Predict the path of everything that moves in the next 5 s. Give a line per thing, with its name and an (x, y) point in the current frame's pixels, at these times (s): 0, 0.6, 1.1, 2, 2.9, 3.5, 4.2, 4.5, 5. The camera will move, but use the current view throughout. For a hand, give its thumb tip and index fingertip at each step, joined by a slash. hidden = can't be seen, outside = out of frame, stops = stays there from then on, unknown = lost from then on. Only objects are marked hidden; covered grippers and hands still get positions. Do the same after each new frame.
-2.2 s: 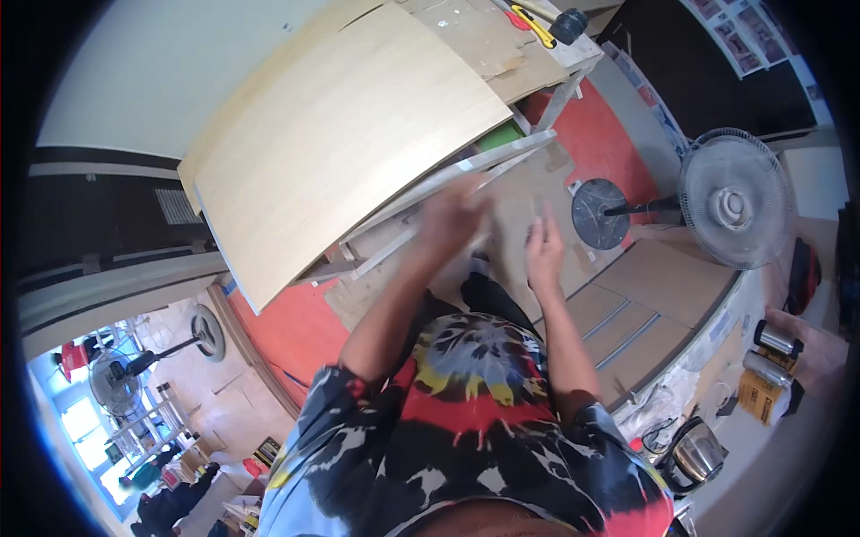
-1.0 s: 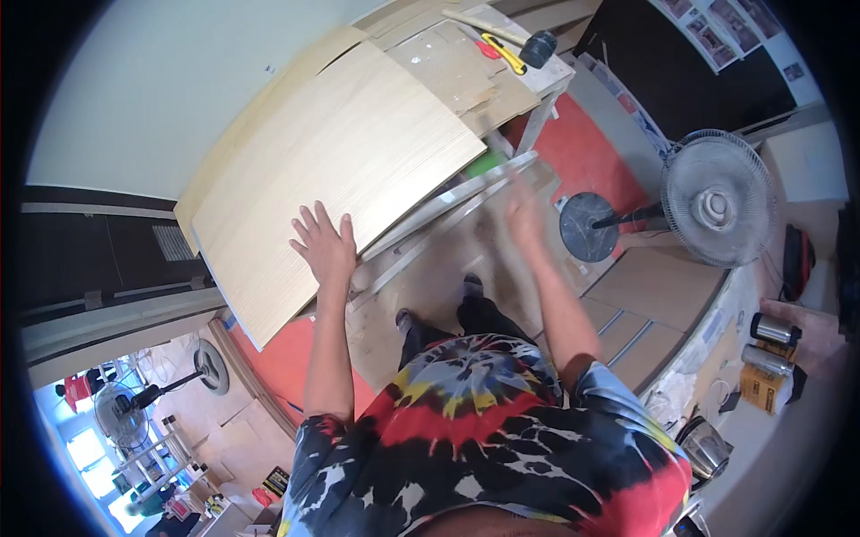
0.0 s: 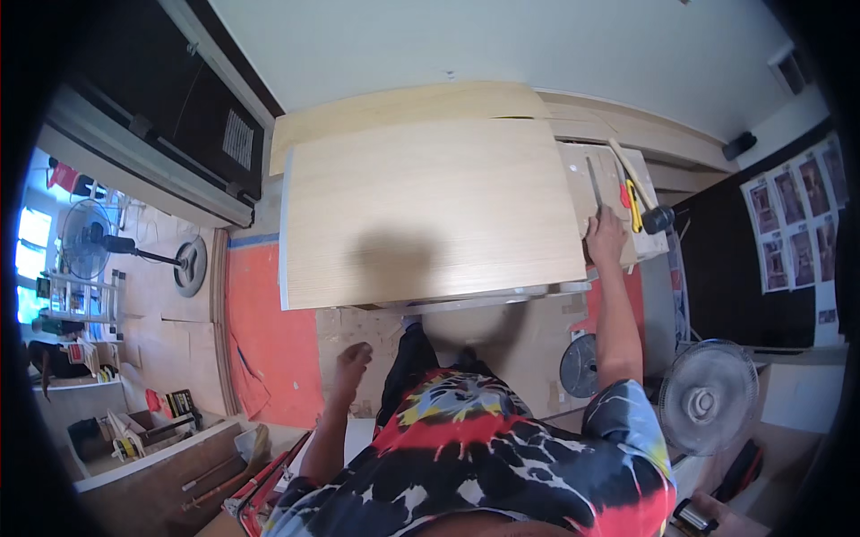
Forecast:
wood and white cabinet door: (430, 209) (398, 208) (398, 211) (393, 211) (165, 159) (501, 111) (507, 236) (482, 246) (443, 238)
left hand: (369, 350)/(370, 348) (339, 315)/(337, 314) (353, 316)/(363, 317) (355, 301)/(367, 300) (72, 305)/(65, 294) (537, 305)/(511, 256) (354, 269)/(342, 278) (328, 273)/(325, 285) (294, 252)/(295, 275)
right hand: (597, 217)/(608, 204) (517, 291)/(516, 280) (404, 136)/(417, 130) (382, 117)/(409, 117) outside (591, 77)/(566, 70) (649, 211)/(655, 218) (630, 226)/(634, 229) (577, 210)/(590, 215)

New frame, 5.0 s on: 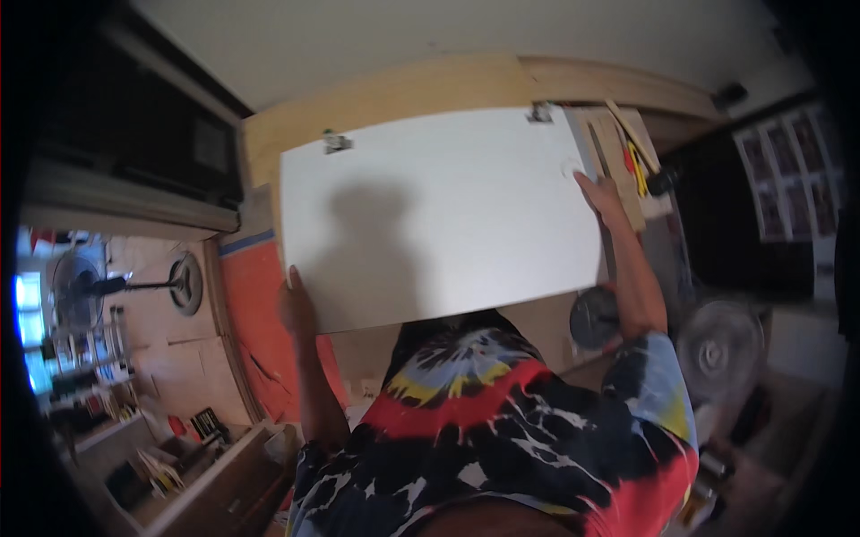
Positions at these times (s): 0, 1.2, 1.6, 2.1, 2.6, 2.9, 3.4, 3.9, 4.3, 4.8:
wood and white cabinet door: (441, 215) (457, 219) (432, 216) (425, 204) stops
metal file with red and black handle: (605, 168) (605, 168) (605, 168) (603, 178) (611, 182) stops
black rubber mallet with wooden handle: (641, 145) (641, 145) (641, 145) (641, 145) (641, 145) (635, 136) (639, 140) (696, 164) (629, 375) (425, 398)
left hand: (293, 265)/(298, 286) (344, 353)/(313, 340) (331, 357)/(305, 339) (357, 352)/(334, 331) (355, 355)/(334, 335) (350, 357)/(329, 336) (350, 360)/(331, 339) (333, 311)/(321, 296) (389, 254)/(394, 233) (385, 270)/(392, 227)
right hand: (579, 175)/(591, 177) (591, 281)/(588, 278) (626, 241)/(628, 238) (605, 199)/(611, 191) (625, 198)/(628, 194) (639, 147)/(646, 143) (636, 151)/(640, 145) (687, 164)/(696, 163) (624, 363)/(623, 342) (416, 403)/(453, 398)

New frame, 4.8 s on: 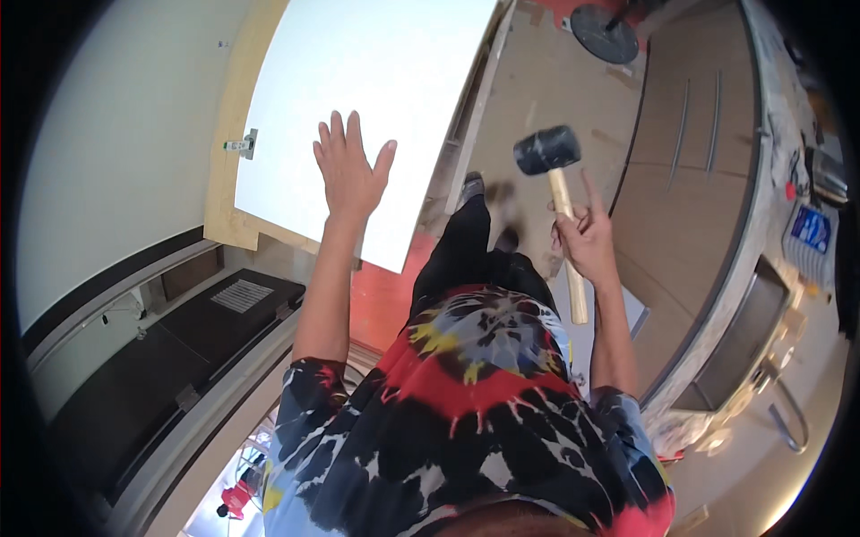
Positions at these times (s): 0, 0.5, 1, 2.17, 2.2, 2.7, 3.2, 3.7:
black rubber mallet with wooden handle: (562, 201) (490, 264) (465, 269) (444, 255) (444, 250) (481, 136) (543, 4) outside
left hand: (390, 145)/(351, 115) (425, 143)/(374, 101) (430, 145)/(373, 99) (421, 140)/(364, 100) (420, 140)/(364, 100) (411, 177)/(371, 123) (420, 195)/(383, 135) (443, 191)/(411, 160)
right hand: (561, 216)/(582, 174) (498, 240)/(486, 246) (456, 249)/(453, 256) (435, 230)/(432, 236) (436, 225)/(432, 232) (472, 122)/(473, 125) outside/(535, 2) outside

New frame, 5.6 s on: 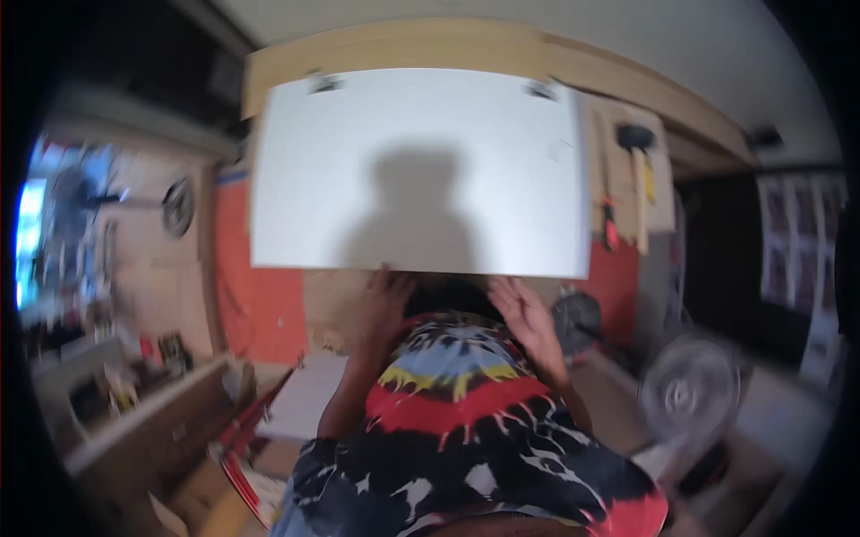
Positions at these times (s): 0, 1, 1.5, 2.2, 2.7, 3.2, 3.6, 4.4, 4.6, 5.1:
metal file with red and black handle: (606, 185) (611, 183) (637, 274) (419, 294) (321, 307) (282, 288) (292, 249) (279, 277) (277, 265) (299, 245)
left hand: (401, 279)/(397, 261) (267, 261)/(280, 245) (346, 281)/(353, 283) (320, 179)/(324, 153) (321, 177)/(325, 141) (323, 170)/(315, 125) stops
right hand: (523, 286)/(511, 282) (608, 192)/(616, 189) (617, 265)/(619, 261) (430, 269)/(427, 264) (307, 301)/(313, 295) (283, 299)/(290, 302) (301, 264)/(305, 272) (286, 287)/(289, 291) (290, 275)/(293, 280) (302, 266)/(307, 273)

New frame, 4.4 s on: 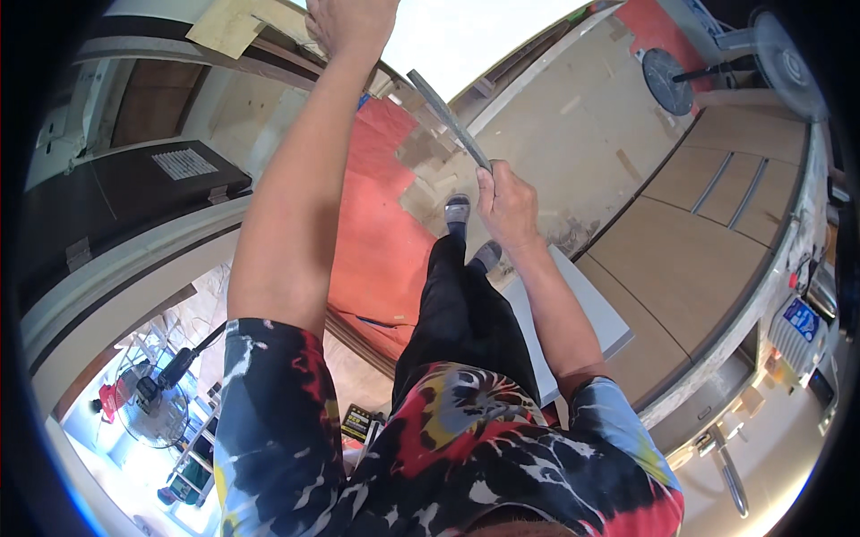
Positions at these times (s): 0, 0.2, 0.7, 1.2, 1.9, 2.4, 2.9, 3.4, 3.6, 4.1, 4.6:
metal file with red and black handle: (472, 146) (458, 127) (469, 67) (483, 155) (496, 135) (495, 104) (546, 29) (526, 114) (576, 17) (579, 23) (507, 140)
right hand: (479, 171)/(488, 173) (474, 147)/(483, 149) (480, 121)/(492, 123) (498, 154)/(506, 158) (511, 139)/(517, 144) (510, 127)/(520, 128) (542, 60)/(550, 63) (538, 120)/(544, 122) (560, 69)/(566, 74) (576, 53)/(580, 62) (533, 141)/(539, 141)

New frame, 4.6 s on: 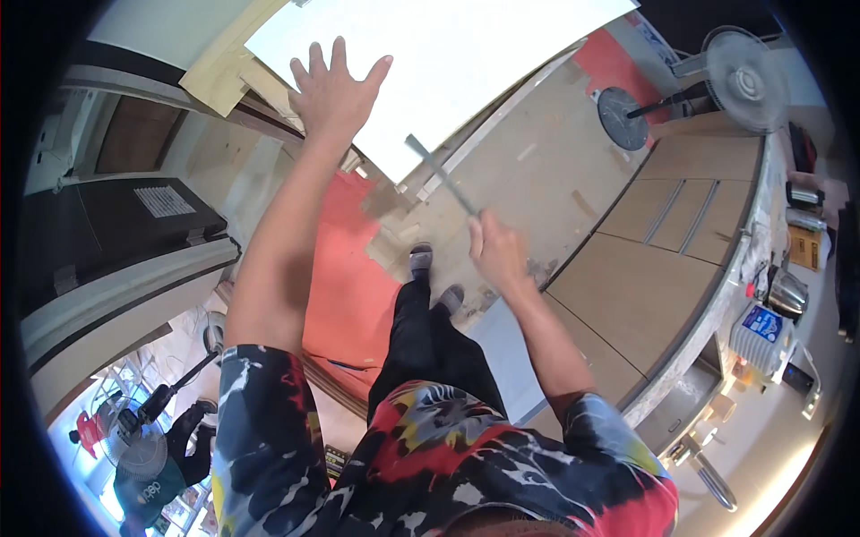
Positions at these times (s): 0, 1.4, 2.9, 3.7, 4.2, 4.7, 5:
metal file with red and black handle: (462, 200) (547, 70) (449, 144) (462, 189) (461, 185) (432, 213) (529, 273)
left hand: (388, 66)/(334, 40) (397, 60)/(346, 34) (382, 61)/(363, 45) (384, 64)/(371, 45) (384, 72)/(369, 50) (390, 72)/(374, 46) (437, 142)/(421, 100)
right hand: (485, 201)/(491, 200) (529, 121)/(534, 122) (456, 189)/(465, 193) (470, 203)/(479, 206) (467, 216)/(480, 223) (442, 242)/(458, 245) (518, 270)/(520, 285)

